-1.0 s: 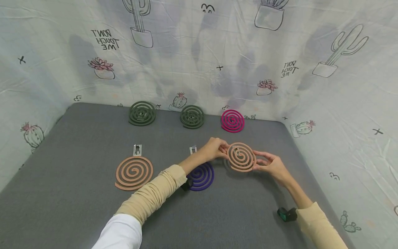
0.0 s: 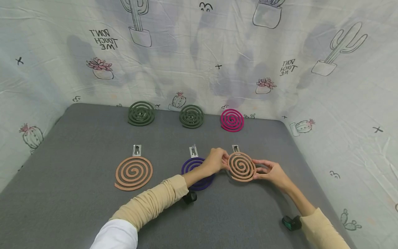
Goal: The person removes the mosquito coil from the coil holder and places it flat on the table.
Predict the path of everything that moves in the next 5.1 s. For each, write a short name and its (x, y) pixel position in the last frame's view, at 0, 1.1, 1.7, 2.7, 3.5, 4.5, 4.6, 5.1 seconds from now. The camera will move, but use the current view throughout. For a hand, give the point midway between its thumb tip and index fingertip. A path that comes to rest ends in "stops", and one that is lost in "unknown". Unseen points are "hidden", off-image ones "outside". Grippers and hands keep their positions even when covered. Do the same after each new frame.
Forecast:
left hand: (229, 165) (229, 169) (229, 169) (228, 167) (229, 169) (224, 125) stops
right hand: (252, 171) (251, 173) (253, 172) (252, 173) (252, 174) (256, 132) (254, 130) (245, 127)

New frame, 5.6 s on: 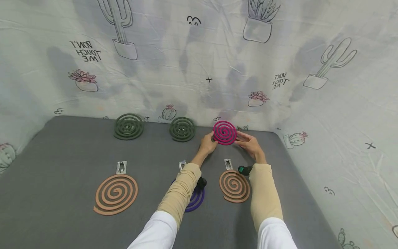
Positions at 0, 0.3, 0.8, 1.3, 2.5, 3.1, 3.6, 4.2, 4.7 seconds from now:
pink mosquito coil: (225, 133) (225, 132) (225, 132) (226, 133) (227, 137) (228, 140) (227, 141) (226, 144) (225, 146)
left hand: (214, 136) (214, 136) (214, 136) (214, 134) (216, 138) (217, 138) (215, 141) (216, 143) (214, 145)
right hand: (235, 137) (234, 137) (235, 136) (236, 136) (237, 140) (237, 143) (238, 143) (237, 146) (236, 149)

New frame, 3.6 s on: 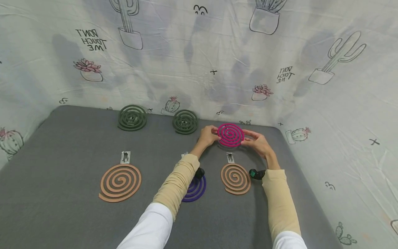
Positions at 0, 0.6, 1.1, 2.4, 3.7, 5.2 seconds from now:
pink mosquito coil: (230, 135) (229, 138) (228, 141) stops
left hand: (218, 134) (218, 137) (216, 139) (215, 140) (188, 119) (172, 121)
right hand: (241, 138) (239, 141) (239, 144) (237, 144) (230, 132) (192, 123)

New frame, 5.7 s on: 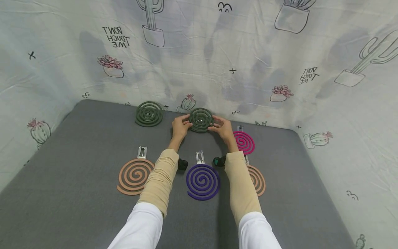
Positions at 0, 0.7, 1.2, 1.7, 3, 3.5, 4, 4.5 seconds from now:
green mosquito coil: (201, 120) (202, 119) (202, 122) (203, 123) (199, 127) (199, 130) (198, 133) (199, 134)
left hand: (189, 119) (189, 118) (190, 120) (191, 121) (188, 126) (187, 128) (187, 131) (187, 132)
right hand: (208, 122) (211, 121) (211, 124) (211, 124) (208, 130) (208, 132) (208, 135) (208, 137)

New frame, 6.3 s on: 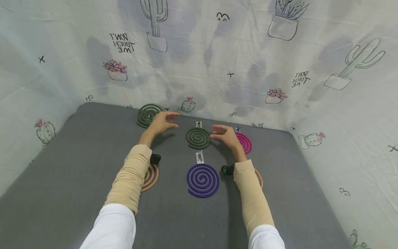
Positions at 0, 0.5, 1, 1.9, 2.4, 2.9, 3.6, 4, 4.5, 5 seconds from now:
left hand: (175, 121) (137, 114) (135, 117) stops
right hand: (209, 132) (187, 119) (166, 119) (160, 122) stops

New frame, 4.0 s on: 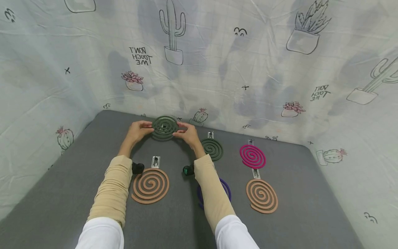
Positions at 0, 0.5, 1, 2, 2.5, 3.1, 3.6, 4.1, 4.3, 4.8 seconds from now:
green mosquito coil: (165, 127) (165, 127) (165, 127) (163, 133) (162, 135) (161, 137) (161, 139) (162, 140) stops
left hand: (149, 127) (149, 126) (148, 127) (146, 132) (146, 136) (147, 136) (147, 138) stops
right hand: (172, 129) (172, 129) (172, 130) (170, 135) (170, 137) (169, 138) (168, 141) (168, 142) stops

